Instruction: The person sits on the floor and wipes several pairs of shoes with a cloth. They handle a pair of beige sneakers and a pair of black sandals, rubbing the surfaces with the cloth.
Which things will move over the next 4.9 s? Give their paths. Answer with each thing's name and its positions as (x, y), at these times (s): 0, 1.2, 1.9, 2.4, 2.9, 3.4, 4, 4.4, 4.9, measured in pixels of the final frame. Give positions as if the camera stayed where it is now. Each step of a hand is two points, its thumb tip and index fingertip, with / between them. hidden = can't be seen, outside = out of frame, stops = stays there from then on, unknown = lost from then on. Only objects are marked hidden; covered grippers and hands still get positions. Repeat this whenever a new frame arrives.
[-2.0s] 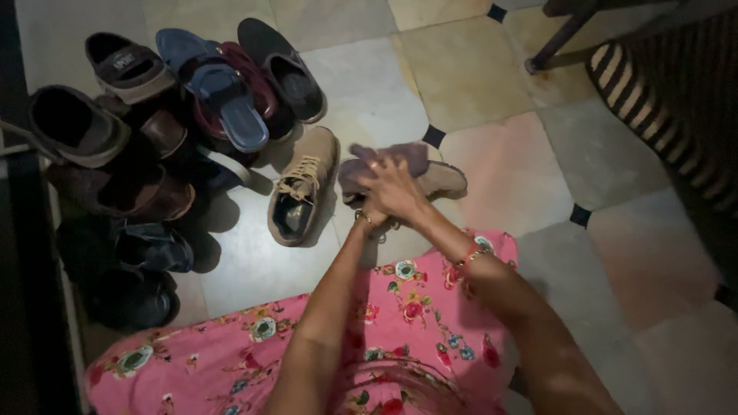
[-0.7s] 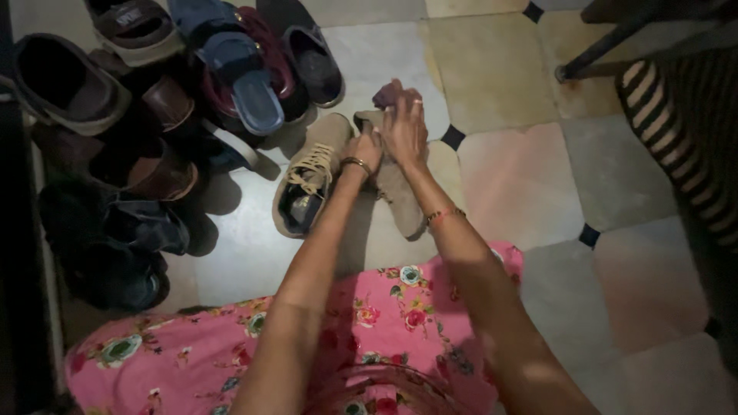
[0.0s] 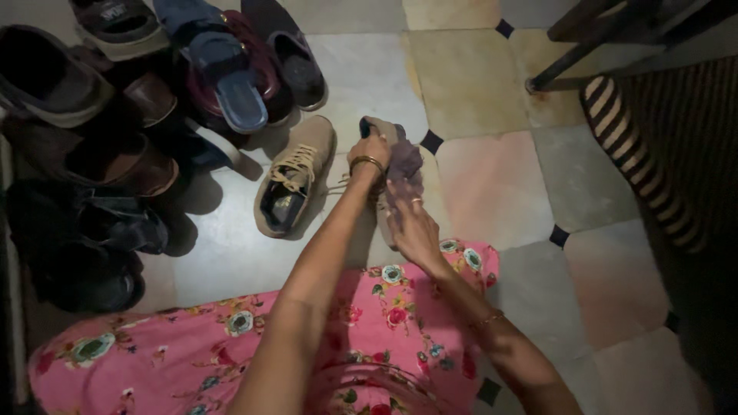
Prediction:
purple cloth: (404, 167) (402, 179) (394, 163) (389, 190) (398, 177) (391, 159) (386, 212) (380, 190) (383, 148)
right hand: (392, 214)/(392, 181) (382, 218)/(388, 186) (388, 118)/(400, 95) (388, 186)/(390, 156) (403, 163)/(407, 134) (390, 113)/(385, 92) (397, 207)/(401, 175) (391, 160)/(393, 133) (374, 103)/(365, 83)

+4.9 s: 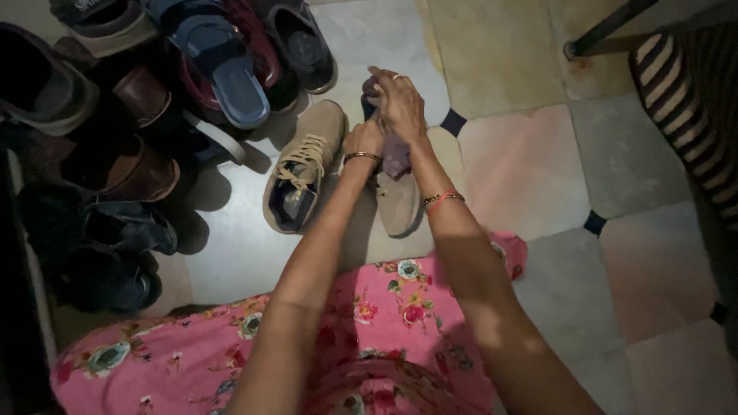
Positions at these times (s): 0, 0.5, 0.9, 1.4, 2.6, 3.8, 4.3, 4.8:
beige lace-up sneaker: (392, 168) (388, 164) (386, 164) (396, 170) (394, 148) (353, 137) stops
purple cloth: (392, 138) (395, 172) (390, 191) (390, 118) (429, 189) (381, 179) (397, 148) (388, 146)
left hand: (381, 120)/(381, 113) (379, 121)/(377, 115) (378, 121)/(377, 117) (380, 120)/(379, 118) (417, 142)/(403, 137) (361, 145)/(349, 163) (383, 148)/(369, 145) (374, 141)/(373, 135)
right hand: (382, 89)/(372, 66) (421, 171)/(407, 140) (414, 185)/(402, 155) (378, 98)/(385, 66) (427, 160)/(431, 144) (378, 195)/(385, 170) (395, 131)/(399, 111) (390, 141)/(389, 119)

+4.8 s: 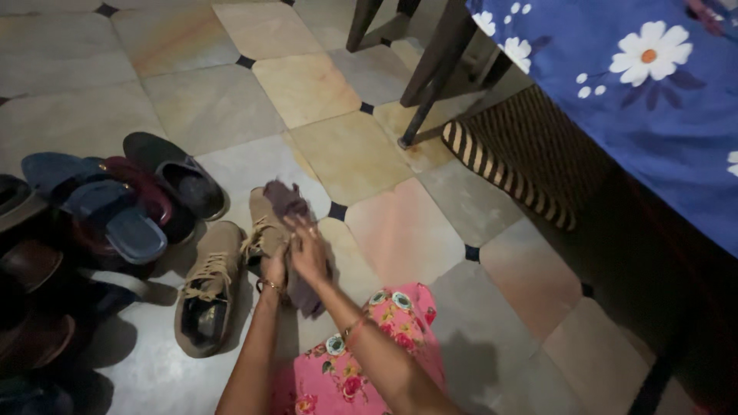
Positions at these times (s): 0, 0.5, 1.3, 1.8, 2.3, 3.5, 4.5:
beige lace-up sneaker: (269, 240) (263, 243) (268, 252) (278, 253) (284, 255) (273, 259) (276, 258)
purple cloth: (295, 240) (293, 248) (282, 244) (299, 250) (287, 212) (265, 207) (268, 258)
left hand: (284, 241)/(284, 236) (284, 242)/(289, 242) (269, 246)/(279, 247) (291, 245)/(291, 240) (285, 244)/(292, 249) (272, 257)/(278, 251) (265, 261)/(276, 251)
right hand: (295, 235)/(288, 218) (289, 248)/(283, 230) (285, 242)/(273, 229) (301, 260)/(296, 243) (278, 208)/(271, 199) (265, 211)/(254, 198) (277, 266)/(266, 257)

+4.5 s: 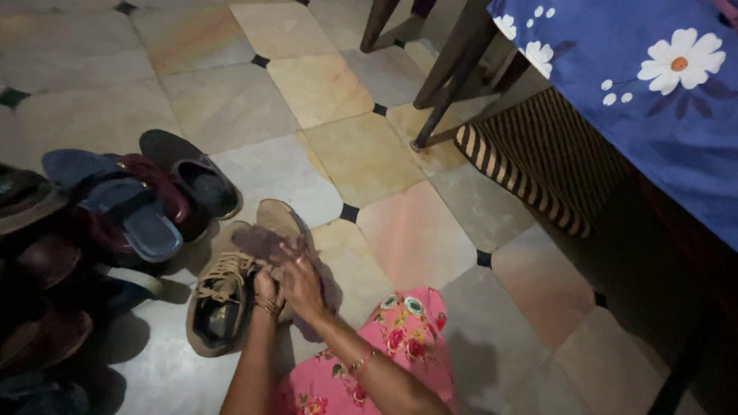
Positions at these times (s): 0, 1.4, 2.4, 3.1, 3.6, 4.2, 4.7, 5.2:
purple cloth: (277, 256) (271, 257) (264, 226) (270, 230) (260, 206) (284, 255) (289, 221) (285, 232)
right hand: (285, 264)/(275, 255) (283, 272)/(267, 256) (298, 245)/(276, 229) (280, 243)/(263, 228) (289, 223)/(275, 208) (289, 277)/(281, 257) (280, 216)/(259, 198) (288, 247)/(276, 235)

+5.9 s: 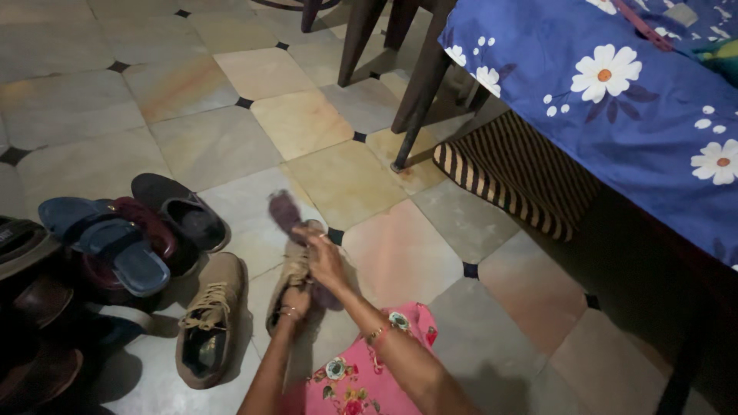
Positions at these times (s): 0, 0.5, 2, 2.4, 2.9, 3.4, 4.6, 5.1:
beige lace-up sneaker: (296, 274) (309, 284) (321, 273) (323, 279) (305, 287) (314, 287) (306, 285) (305, 283)
purple cloth: (300, 236) (323, 265) (305, 272) (293, 285) (312, 252) (318, 257) (307, 239) (280, 270)
left hand: (315, 276)/(311, 283) (326, 273)/(320, 264) (331, 291)/(325, 278) (328, 293)/(323, 279) (330, 298)/(328, 288) (333, 288)/(328, 272) (326, 291)/(319, 286) (327, 284)/(327, 269)
right hand: (313, 251)/(298, 234) (289, 290)/(275, 292) (273, 318)/(272, 314) (281, 341)/(278, 333) (305, 260)/(302, 258) (285, 298)/(278, 279) (318, 244)/(317, 235) (292, 274)/(277, 264)

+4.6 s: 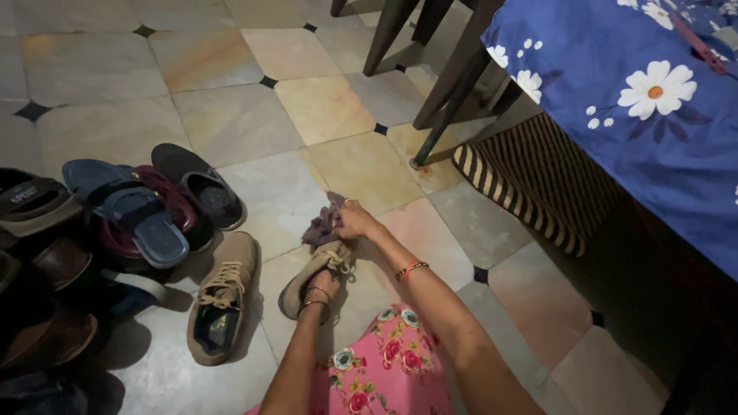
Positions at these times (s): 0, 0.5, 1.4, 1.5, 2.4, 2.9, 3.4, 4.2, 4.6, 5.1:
beige lace-up sneaker: (319, 271) (319, 270) (317, 271) (318, 271) (300, 267) stops
purple cloth: (325, 225) (296, 255) (309, 239) (311, 233) (287, 231) (285, 242) (287, 236) (309, 246) (295, 228) (299, 220)
left hand: (339, 279)/(332, 273) (341, 273)/(342, 258) (342, 285)/(334, 269) (344, 282)/(337, 268) (311, 261)/(308, 253) (304, 256)/(305, 252) (303, 261)/(307, 254) (288, 253)/(302, 245) stops
right hand: (335, 231)/(335, 222) (308, 259)/(293, 248) (321, 229)/(314, 227) (323, 228)/(313, 222) (301, 226)/(297, 217) (288, 246)/(295, 236) (294, 244)/(301, 227) (304, 268)/(309, 253) (301, 237)/(304, 221) (298, 241)/(301, 228)

